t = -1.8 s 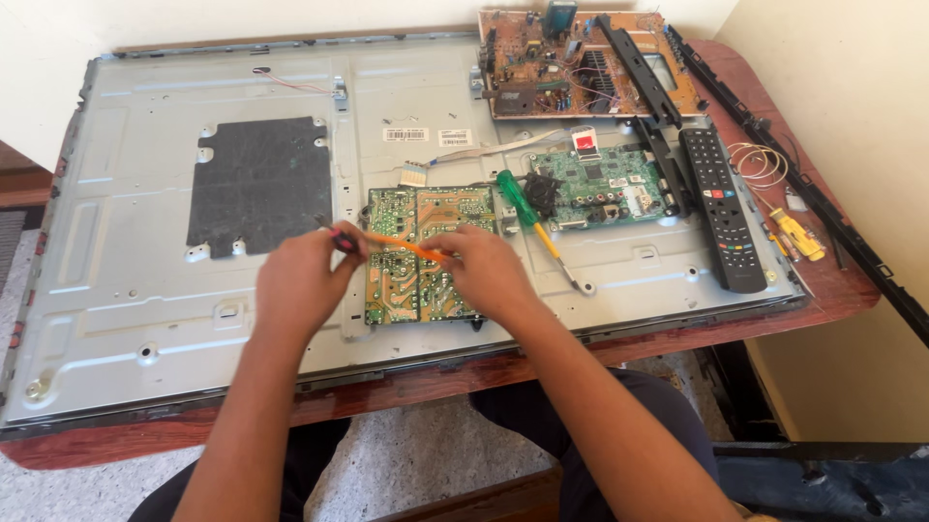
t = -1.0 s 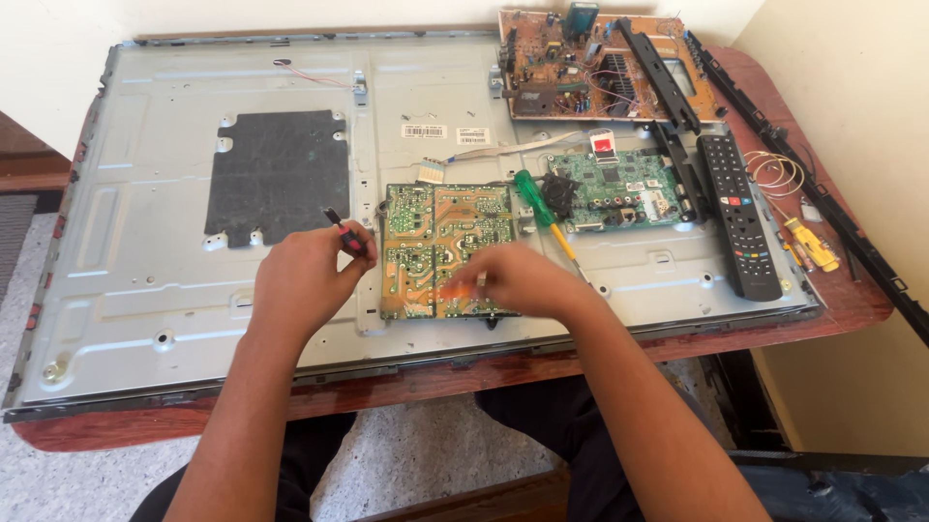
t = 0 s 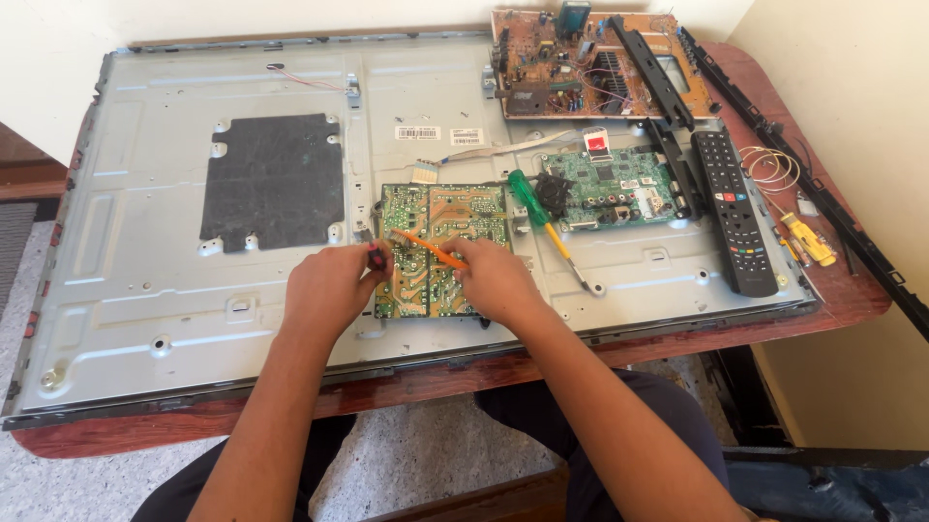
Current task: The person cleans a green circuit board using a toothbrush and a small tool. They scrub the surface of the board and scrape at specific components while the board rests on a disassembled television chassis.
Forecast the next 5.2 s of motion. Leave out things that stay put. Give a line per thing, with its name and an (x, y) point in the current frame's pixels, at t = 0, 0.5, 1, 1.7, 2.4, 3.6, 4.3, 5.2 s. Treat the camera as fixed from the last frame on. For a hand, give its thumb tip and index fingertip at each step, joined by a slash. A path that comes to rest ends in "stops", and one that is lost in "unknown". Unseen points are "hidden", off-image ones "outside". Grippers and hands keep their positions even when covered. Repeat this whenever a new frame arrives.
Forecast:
orange toothbrush: (434, 251) (433, 249) (433, 250) (435, 251) (435, 253) (457, 280) (444, 272) (421, 258)
small red and black screwdriver: (376, 257) (376, 262) (381, 265) (381, 261) (378, 270) (355, 249) (349, 255) (369, 274)
left hand: (383, 271)/(381, 270) (380, 280)/(379, 279) (388, 281)/(386, 280) (386, 265)/(371, 269) (383, 285)/(385, 284) (367, 264)/(365, 262) (360, 273)/(363, 270) (375, 290)/(369, 291)
right hand: (460, 274)/(447, 251) (459, 273)/(447, 251) (457, 275)/(447, 253) (458, 274)/(446, 253) (459, 273)/(446, 253) (481, 293)/(451, 275) (455, 277)/(431, 267) (457, 273)/(438, 254)

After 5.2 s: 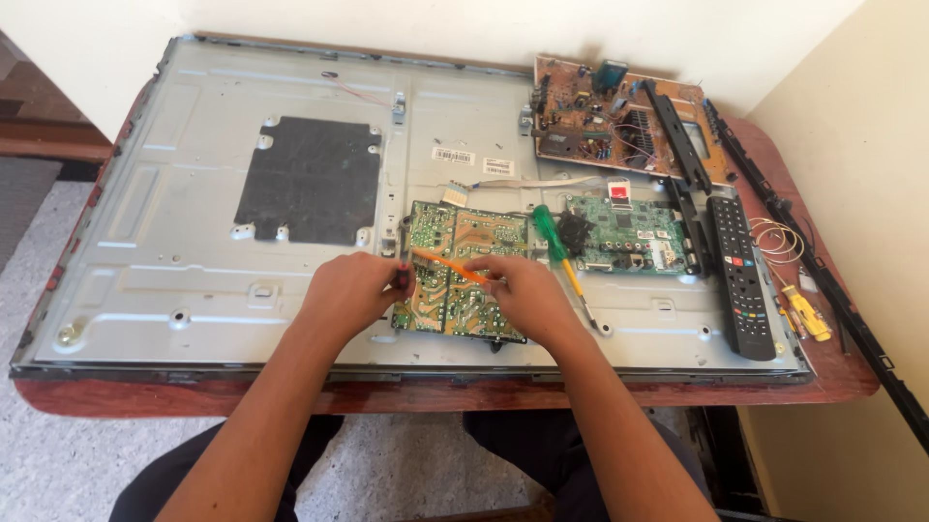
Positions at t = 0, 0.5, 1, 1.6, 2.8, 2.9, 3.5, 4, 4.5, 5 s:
orange toothbrush: (453, 267) (451, 266) (451, 269) (451, 268) (454, 267) (450, 267) (452, 267) (443, 271) (462, 300) (455, 262)
small red and black screwdriver: (401, 276) (407, 271) (408, 274) (410, 269) (409, 271) (407, 274) (408, 272) (382, 253) (378, 250) (409, 276)
left hand: (404, 291)/(398, 291) (410, 284)/(396, 284) (410, 285)/(397, 290) (412, 272)/(401, 275) (411, 283)/(403, 285) (411, 287)/(406, 288) (414, 282)/(401, 285) (393, 270)/(392, 272) (387, 267)/(389, 265) (412, 293)/(409, 296)
right hand: (484, 286)/(469, 265) (480, 287)/(461, 267) (476, 286)/(458, 266) (476, 285)/(457, 266) (477, 283)/(459, 264) (477, 284)/(459, 265) (478, 284)/(460, 265) (474, 290)/(457, 273) (483, 306)/(460, 293) (487, 283)/(469, 262)

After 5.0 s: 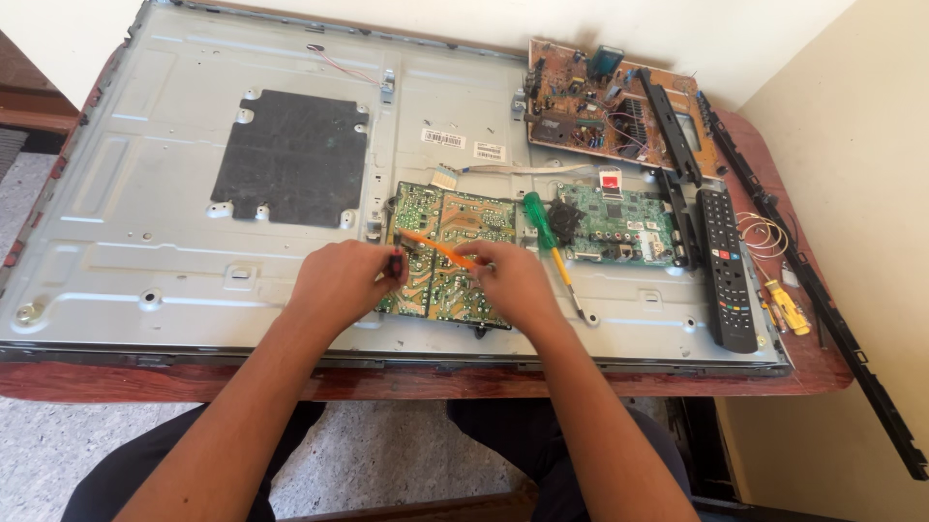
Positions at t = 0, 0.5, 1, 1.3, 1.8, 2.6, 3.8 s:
left hand: (397, 280)/(394, 282) (402, 274)/(387, 273) (397, 276)/(391, 277) (395, 275)/(386, 278) (385, 279)/(386, 281) (393, 269)/(380, 270) (389, 266)/(378, 267)

